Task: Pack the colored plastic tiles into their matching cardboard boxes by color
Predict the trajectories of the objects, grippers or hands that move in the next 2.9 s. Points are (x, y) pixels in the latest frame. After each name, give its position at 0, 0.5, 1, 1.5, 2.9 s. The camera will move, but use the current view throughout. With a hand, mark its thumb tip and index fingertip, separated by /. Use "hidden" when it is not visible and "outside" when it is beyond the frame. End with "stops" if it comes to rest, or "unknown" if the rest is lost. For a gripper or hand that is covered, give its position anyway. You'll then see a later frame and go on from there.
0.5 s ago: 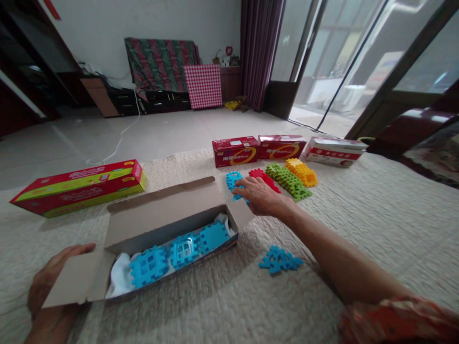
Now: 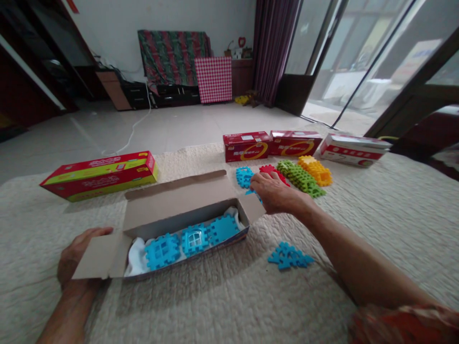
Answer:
blue open-center tile: (253, 194) (246, 179) (150, 239) (150, 254) (143, 260)
right hand: (264, 202)/(255, 195) (251, 187)/(244, 172) (162, 253)/(156, 236) (211, 200)/(209, 196) (163, 248)/(147, 261)

